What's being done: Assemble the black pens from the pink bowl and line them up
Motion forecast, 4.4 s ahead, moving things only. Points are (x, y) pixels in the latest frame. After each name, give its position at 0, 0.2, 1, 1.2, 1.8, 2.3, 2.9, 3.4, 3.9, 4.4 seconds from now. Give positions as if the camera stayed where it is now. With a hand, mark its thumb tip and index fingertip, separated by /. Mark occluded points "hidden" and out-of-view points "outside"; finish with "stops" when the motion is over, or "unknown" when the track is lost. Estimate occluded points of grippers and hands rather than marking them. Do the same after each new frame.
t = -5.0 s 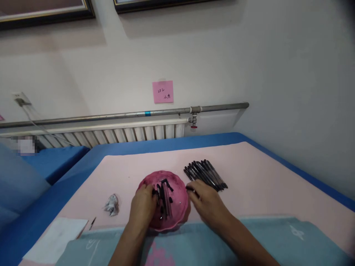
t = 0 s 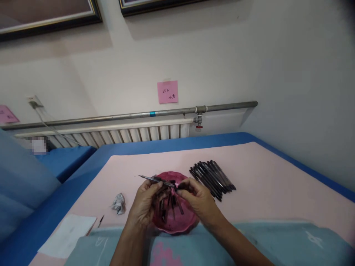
black pen with clear barrel: (162, 182) (163, 182) (165, 184) (165, 184) (165, 184) (166, 187) (180, 179) (183, 177) (187, 175) (187, 175)
left hand: (164, 183)/(161, 180) (165, 183)/(163, 180) (168, 184)/(164, 181) (168, 184)/(165, 180) (169, 185)/(165, 181) (172, 189)/(170, 184) (153, 184)/(156, 182) (159, 185)/(163, 184) (165, 180)/(167, 180) (166, 181)/(171, 179)
right hand: (180, 189)/(179, 187) (180, 188)/(180, 186) (180, 190)/(178, 190) (180, 192)/(177, 193) (180, 193)/(178, 198) (177, 197)/(173, 190) (184, 188)/(180, 185) (185, 186)/(182, 184) (190, 183)/(186, 182) (190, 182)/(187, 182)

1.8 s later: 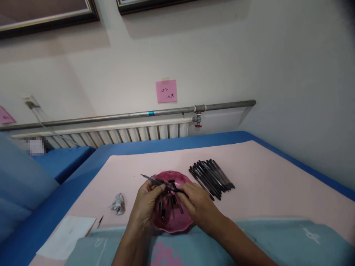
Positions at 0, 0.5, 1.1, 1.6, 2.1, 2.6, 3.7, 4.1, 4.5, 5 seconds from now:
black pen with clear barrel: (164, 184) (166, 187) (180, 178) (182, 177) (186, 175) (186, 174) (178, 185) (175, 188) (175, 189) (178, 185)
left hand: (168, 184)/(164, 180) (172, 189)/(169, 184) (153, 184)/(156, 182) (159, 185)/(162, 184) (164, 180)/(167, 179) (166, 181)/(170, 178) (161, 175)/(159, 172) (161, 176)/(159, 173) (167, 180)/(165, 179) (168, 179)/(168, 179)
right hand: (179, 193)/(178, 198) (176, 196)/(173, 189) (183, 188)/(179, 184) (185, 185)/(182, 183) (189, 182)/(185, 181) (190, 181)/(187, 181) (184, 191)/(182, 195) (185, 194)/(182, 199) (182, 196)/(181, 202) (183, 190)/(180, 193)

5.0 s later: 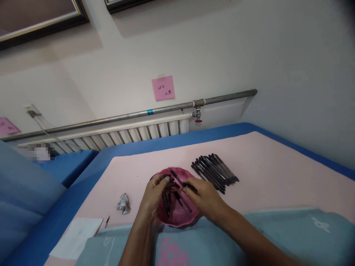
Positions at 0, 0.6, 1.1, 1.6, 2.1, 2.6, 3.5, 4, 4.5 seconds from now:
black pen with clear barrel: (180, 183) (184, 176) (179, 184) (176, 188) (176, 191) (173, 191) (174, 191) (174, 192) (176, 186)
left hand: (169, 177)/(170, 176) (156, 192)/(158, 187) (158, 180)/(160, 178) (158, 179)/(157, 175) (162, 184)/(162, 179) (161, 179)/(157, 173) (164, 178)/(163, 176) (163, 176)/(164, 179) (165, 177)/(168, 176)
right hand: (185, 187)/(183, 190) (189, 183)/(186, 182) (185, 189)/(182, 189) (183, 192)/(180, 193) (183, 194)/(183, 198) (181, 197)/(177, 200) (180, 196)/(175, 198) (180, 197)/(175, 198) (181, 192)/(178, 195)

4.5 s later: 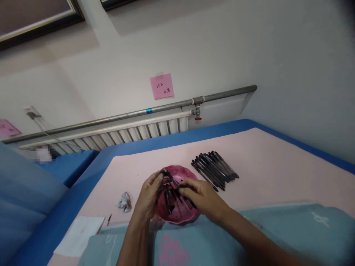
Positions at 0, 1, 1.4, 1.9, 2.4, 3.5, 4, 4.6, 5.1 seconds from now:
black pen with clear barrel: (175, 183) (170, 187) (169, 187) (182, 182) (212, 166) hidden hidden hidden hidden
black pen with clear barrel: (185, 199) (185, 199) (185, 199) (185, 199) (185, 199) (176, 185) (174, 187) (170, 188) (172, 182)
black pen cap: (165, 174) (153, 175) (152, 175) (170, 171) hidden hidden hidden hidden hidden
left hand: (164, 175)/(167, 174) (153, 176)/(152, 177) (152, 175)/(152, 176) (167, 177)/(168, 178) (164, 181)/(164, 181) (174, 192)/(174, 190) (153, 176)/(152, 175) (153, 176)/(151, 176) (162, 177)/(165, 176)
right hand: (181, 189)/(177, 193) (181, 196)/(179, 201) (182, 195)/(179, 201) (188, 186)/(185, 189) (214, 168)/(211, 170) (182, 190)/(179, 188) (188, 194)/(182, 197) (188, 197)/(179, 196) (186, 190)/(177, 188)

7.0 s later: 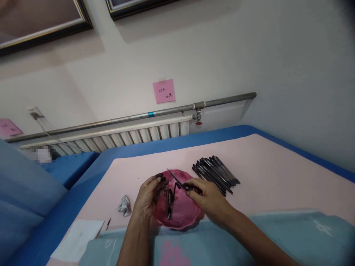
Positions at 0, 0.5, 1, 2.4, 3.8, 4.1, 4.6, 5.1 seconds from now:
black pen with clear barrel: (177, 180) (176, 188) (175, 190) (166, 186) (165, 184) (168, 184) stops
right hand: (189, 190)/(182, 188) (191, 196)/(181, 196) (190, 196)/(182, 198) (190, 182)/(186, 182) (181, 192)/(180, 191) (182, 191)/(182, 190) (183, 190)/(184, 193) (188, 192)/(182, 193)

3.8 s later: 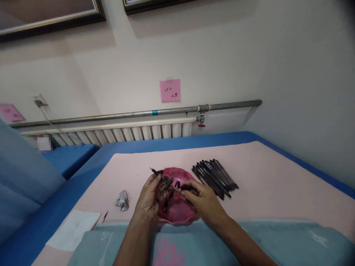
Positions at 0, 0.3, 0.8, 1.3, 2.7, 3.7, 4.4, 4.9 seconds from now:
black pen with clear barrel: (166, 182) (169, 182) (171, 183) (171, 183) (181, 190) (181, 184) (174, 190) (175, 190)
left hand: (163, 175)/(161, 173) (164, 175)/(163, 174) (166, 177)/(165, 177) (165, 176)/(164, 175) (178, 183)/(178, 181) (163, 179)/(161, 177) (161, 178)/(160, 175) (164, 179)/(164, 177)
right hand: (182, 191)/(180, 190) (183, 191)/(183, 189) (184, 189)/(184, 193) (188, 192)/(183, 192) (183, 194)/(182, 197) (184, 191)/(181, 193) (184, 197)/(182, 201) (183, 197)/(182, 201)

